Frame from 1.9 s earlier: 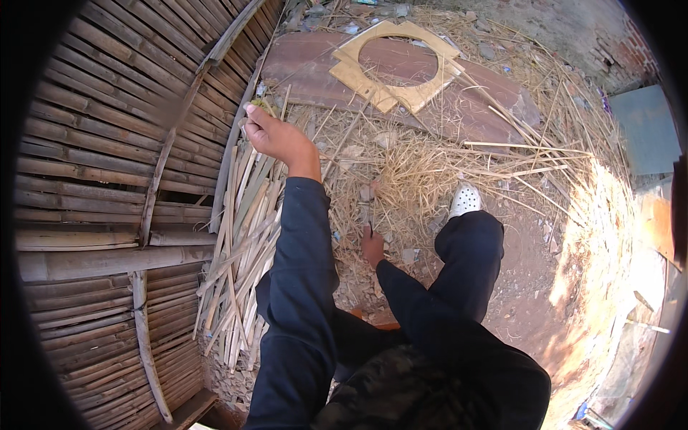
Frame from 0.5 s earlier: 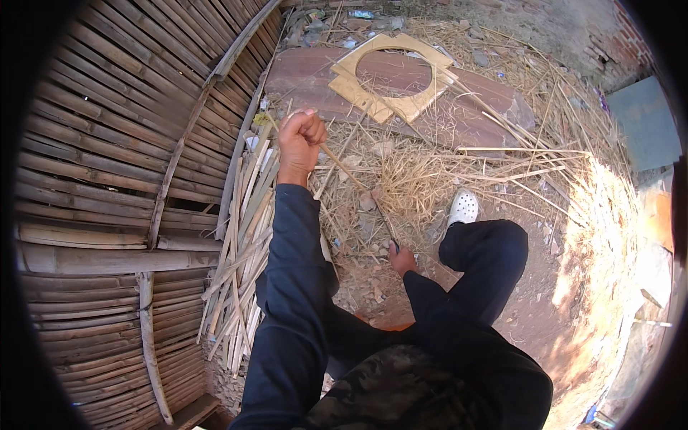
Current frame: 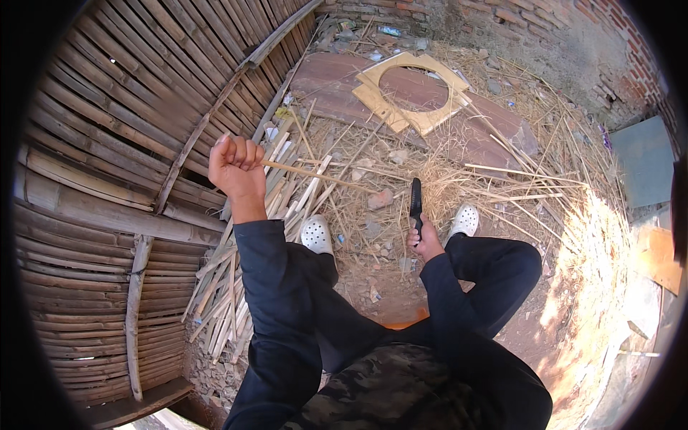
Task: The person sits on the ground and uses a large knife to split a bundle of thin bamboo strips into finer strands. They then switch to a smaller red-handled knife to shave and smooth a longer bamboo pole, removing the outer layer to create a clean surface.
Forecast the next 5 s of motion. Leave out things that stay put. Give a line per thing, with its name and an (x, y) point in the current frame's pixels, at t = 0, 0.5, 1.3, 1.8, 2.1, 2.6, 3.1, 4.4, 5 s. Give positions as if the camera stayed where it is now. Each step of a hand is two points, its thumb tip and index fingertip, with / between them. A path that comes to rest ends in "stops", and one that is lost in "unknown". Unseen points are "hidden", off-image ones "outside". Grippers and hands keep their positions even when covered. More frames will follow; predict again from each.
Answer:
thin bamboo strip: (306, 173) (356, 144) (459, 144) (464, 114) (402, 125) (368, 96) (341, 123) hidden hidden
large black knife: (416, 207) (530, 205) (545, 105) (435, 75) (508, 70) (520, 85) (384, 131) (539, 295) (521, 199)
left hand: (222, 136)/(227, 160) (202, 158)/(217, 176) (296, 139)/(313, 131) (433, 198)/(435, 184) (417, 168)/(422, 167) (398, 154)/(403, 154) (351, 130)/(366, 135) (257, 192)/(269, 182) (236, 213)/(254, 208)
right hand: (423, 213)/(414, 225) (520, 248)/(513, 263) (511, 132)/(502, 143) (437, 141)/(442, 152) (486, 118)/(469, 125) (500, 119)/(485, 132) (395, 195)/(399, 198) (514, 300)/(513, 305) (507, 223)/(502, 232)

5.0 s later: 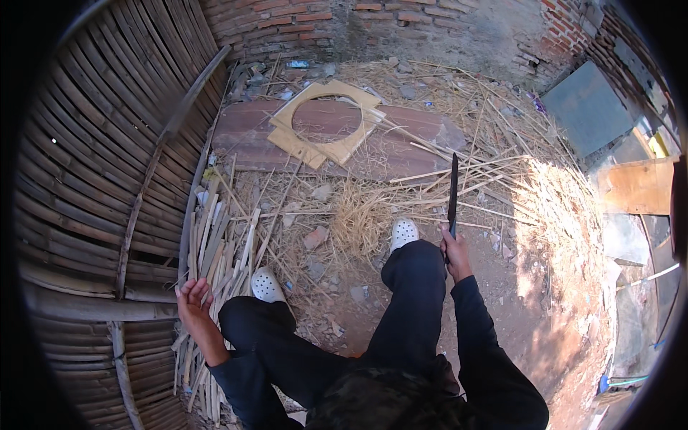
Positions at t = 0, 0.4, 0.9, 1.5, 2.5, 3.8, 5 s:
large black knife: (453, 199) (449, 316) hidden hidden (431, 346) stops
long wide bamboo slat: hidden hidden hidden hidden hidden (262, 328) (177, 238)
left hand: (176, 291)/(192, 282) (201, 303)/(217, 300) (217, 299)/(239, 295) (218, 300)/(235, 297) (273, 369)/(275, 372) (274, 352)/(265, 351) (188, 256)/(180, 251)
right hand: (444, 227)/(442, 237) (439, 329)/(440, 337) (424, 354)/(428, 358) (420, 349)/(424, 353) (392, 352)/(396, 355) (432, 357)/(439, 358) (414, 355)/(418, 357)

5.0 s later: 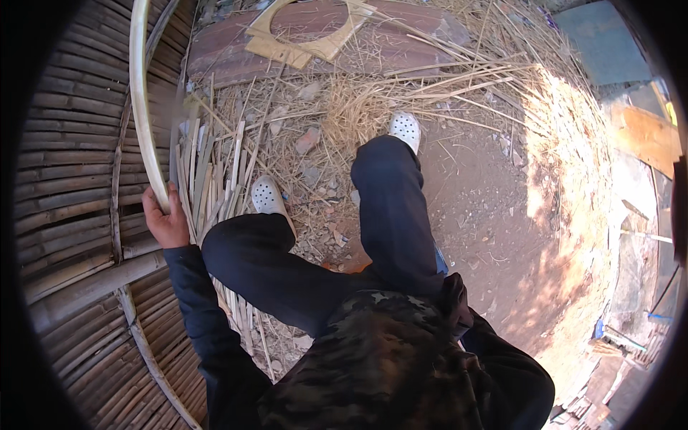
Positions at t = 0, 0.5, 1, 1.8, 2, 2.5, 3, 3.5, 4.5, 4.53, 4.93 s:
red utility knife: (427, 255) (427, 255) (432, 242) (357, 48) (297, 34) (287, 33) (292, 23) (261, 12) (209, 68) (205, 73) (205, 83)
long wide bamboo slat: (154, 172) (261, 105) (277, 88) (279, 128) (271, 116) (271, 107) (296, 120) (292, 105) (271, 114) (270, 113) (270, 125)
left hand: (168, 187)/(160, 185) (254, 131)/(241, 120) (267, 120)/(251, 111) (296, 132)/(287, 97) (288, 119)/(275, 84) (282, 143)/(273, 91) (260, 109)/(303, 101) (314, 111)/(319, 121) (306, 132)/(292, 143) (306, 134)/(293, 144) (303, 143)/(292, 154)
right hand: (423, 266)/(427, 269) (417, 279)/(424, 278) (420, 239)/(426, 239) (369, 46)/(352, 35) (339, 47)/(312, 25) (320, 36)/(309, 48) (307, 40)/(319, 45) (314, 40)/(333, 54) (292, 116)/(319, 98) (292, 120)/(319, 102) (290, 128)/(316, 97)

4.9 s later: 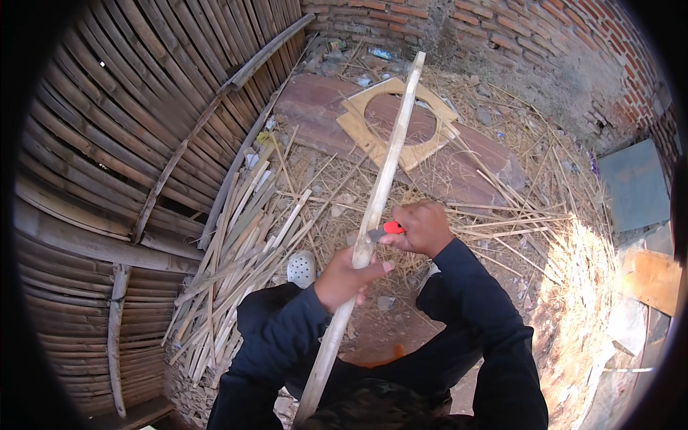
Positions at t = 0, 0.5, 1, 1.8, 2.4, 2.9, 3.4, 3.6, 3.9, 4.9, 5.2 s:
red utility knife: (391, 228) (394, 221) (406, 198) (475, 155) (389, 251) (395, 230) (394, 227) (403, 215) (469, 163) (382, 262) (389, 235)
long wide bamboo slat: (367, 236) (365, 240) (370, 244) (402, 259) (379, 240) (376, 235) (372, 243) (374, 245) (410, 267) (374, 243) (367, 247)
left hand: (389, 266)/(374, 269) (389, 271)/(372, 274) (393, 277)/(377, 278) (397, 327)/(380, 322) (379, 281)/(377, 286) (379, 285)/(375, 284) (381, 286)/(373, 286) (384, 290)/(374, 289) (402, 336)/(389, 331) (378, 305)/(368, 302) (377, 297)/(366, 296)
right hand: (378, 244)/(405, 223) (381, 241)/(407, 215) (395, 206)/(421, 195) (474, 153)/(477, 170) (378, 270)/(398, 247) (376, 253)/(400, 234) (378, 242)/(408, 226) (386, 229)/(417, 213) (466, 159)/(474, 169) (373, 267)/(397, 246) (374, 251)/(403, 232)

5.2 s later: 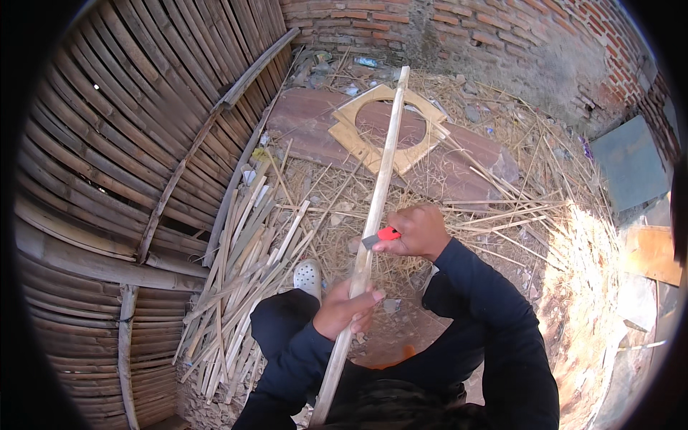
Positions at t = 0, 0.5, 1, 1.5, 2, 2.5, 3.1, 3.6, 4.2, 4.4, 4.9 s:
red utility knife: (387, 234) (424, 183) (470, 151) (497, 149) (508, 149) (507, 167) (493, 195) (401, 229) (390, 227) (396, 210) (477, 152)
long wide bamboo slat: (367, 247) (385, 254) (416, 277) (431, 281) (440, 287) (429, 290) (375, 284) (367, 241) (369, 230) (370, 234) (421, 267)
left hand: (380, 294)/(370, 294) (394, 313)/(382, 311) (414, 349)/(400, 344) (406, 341)/(402, 307) (404, 352)/(409, 316) (403, 350)/(405, 318) (365, 335)/(379, 324) (382, 262)/(377, 265) (379, 276)/(374, 274) (381, 279)/(374, 280) (396, 343)/(395, 329)
right hand: (373, 250)/(400, 231) (411, 191)/(433, 185) (464, 150)/(474, 157) (497, 146)/(494, 166) (511, 145)/(497, 168) (513, 145)/(508, 153) (485, 188)/(494, 203) (390, 239)/(409, 231) (376, 234)/(404, 221) (382, 221)/(409, 208) (471, 144)/(476, 163)

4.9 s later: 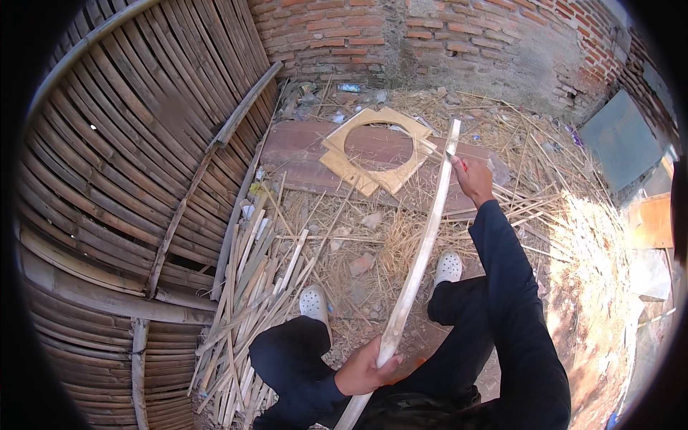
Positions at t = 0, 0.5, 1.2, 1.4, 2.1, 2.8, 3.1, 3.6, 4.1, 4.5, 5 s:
red utility knife: (458, 162) (441, 182) (377, 265) (377, 230) (387, 198) (392, 242) (391, 231) (384, 233) (419, 177) (420, 175) (427, 190)
long wide bamboo slat: (414, 279) (397, 264) (356, 272) (349, 271) (358, 270) (366, 265) (365, 263) (359, 267) (383, 277) (383, 279) (389, 291)
left hand: (398, 354)/(396, 341) (391, 340)/(391, 338) (369, 309)/(368, 308) (364, 310)/(358, 308) (377, 320)/(364, 317) (379, 317)/(370, 315) (376, 318)/(367, 314) (375, 322)/(363, 318) (392, 337)/(378, 333) (394, 338)/(379, 335) (393, 371)/(380, 368)
right hand: (451, 156)/(460, 173) (426, 166)/(431, 186) (367, 282)/(386, 259) (365, 249)/(387, 232) (375, 208)/(398, 200) (381, 253)/(399, 240) (375, 251)/(396, 236) (371, 244)/(395, 228) (405, 184)/(426, 184) (408, 182)/(428, 179) (416, 196)/(432, 194)

